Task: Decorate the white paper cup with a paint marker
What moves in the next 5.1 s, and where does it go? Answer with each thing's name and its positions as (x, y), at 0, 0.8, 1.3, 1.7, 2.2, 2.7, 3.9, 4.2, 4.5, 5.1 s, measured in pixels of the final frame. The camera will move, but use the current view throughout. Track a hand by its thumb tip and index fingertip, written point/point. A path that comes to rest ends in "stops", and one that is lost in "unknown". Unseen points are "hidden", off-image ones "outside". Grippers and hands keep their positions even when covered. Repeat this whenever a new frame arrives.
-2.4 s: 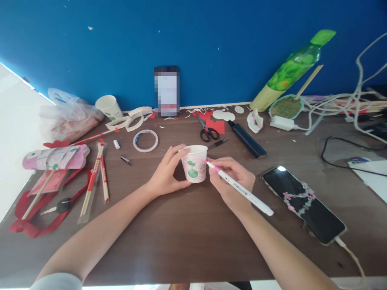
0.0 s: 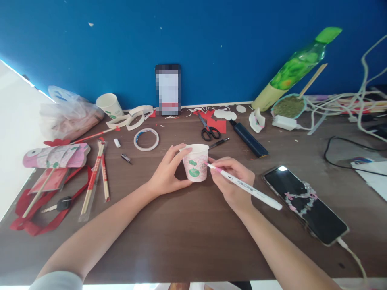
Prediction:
white paint marker with pink tip: (245, 186) (245, 185) (245, 187) (243, 186) (245, 186) (250, 184) (251, 182) (252, 181) stops
right hand: (210, 168)/(213, 169) (209, 167)/(213, 168) (209, 169)/(211, 170) (208, 170)/(210, 170) (209, 168)/(211, 170) (216, 166)/(217, 165) (217, 162)/(217, 166) (218, 163)/(218, 166) (219, 162)/(219, 164) (218, 161)/(220, 163)

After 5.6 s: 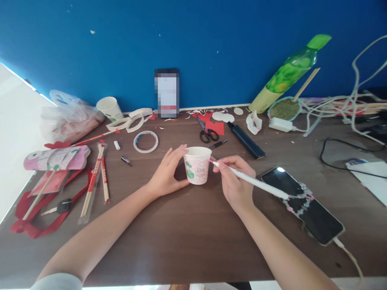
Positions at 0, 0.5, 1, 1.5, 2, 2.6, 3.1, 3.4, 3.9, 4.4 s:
white paint marker with pink tip: (251, 180) (251, 178) (243, 188) (243, 187) (244, 186) (244, 187) (244, 187) (245, 188) (246, 189) (241, 190)
right hand: (218, 162)/(218, 165) (220, 161)/(220, 164) (209, 170)/(213, 169) (209, 169)/(213, 169) (210, 167)/(214, 168) (208, 169)/(214, 170) (207, 170)/(212, 170) (209, 169)/(213, 171) (210, 171)/(213, 175) (206, 174)/(208, 177)

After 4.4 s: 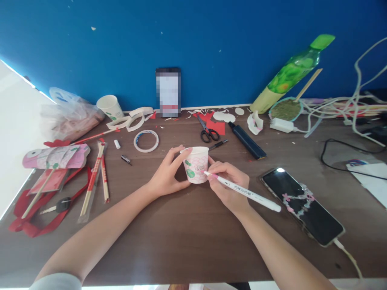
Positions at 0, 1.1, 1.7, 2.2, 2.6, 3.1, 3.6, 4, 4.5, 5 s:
white paint marker with pink tip: (242, 191) (247, 187) (235, 196) (233, 196) (236, 195) (244, 190) (241, 191) (242, 191) (246, 189) (245, 190)

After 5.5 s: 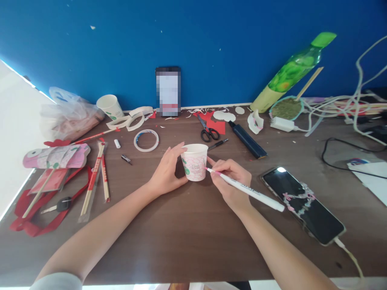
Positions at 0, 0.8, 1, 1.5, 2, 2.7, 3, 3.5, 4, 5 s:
left hand: (189, 174)/(188, 150) (188, 174)/(187, 149) (189, 175)/(187, 149) (190, 176)/(189, 150) (189, 176)/(189, 150) (190, 176)/(190, 151) (190, 176)/(190, 151) (190, 176)/(190, 151) (190, 176)/(190, 151) (194, 182)/(188, 152)
right hand: (207, 170)/(214, 176) (209, 170)/(215, 177) (212, 169)/(217, 174) (208, 169)/(214, 173) (209, 168)/(215, 173) (216, 165)/(218, 169) (216, 165)/(218, 168) (216, 165)/(218, 169) (216, 165)/(219, 169) (211, 166)/(215, 171)

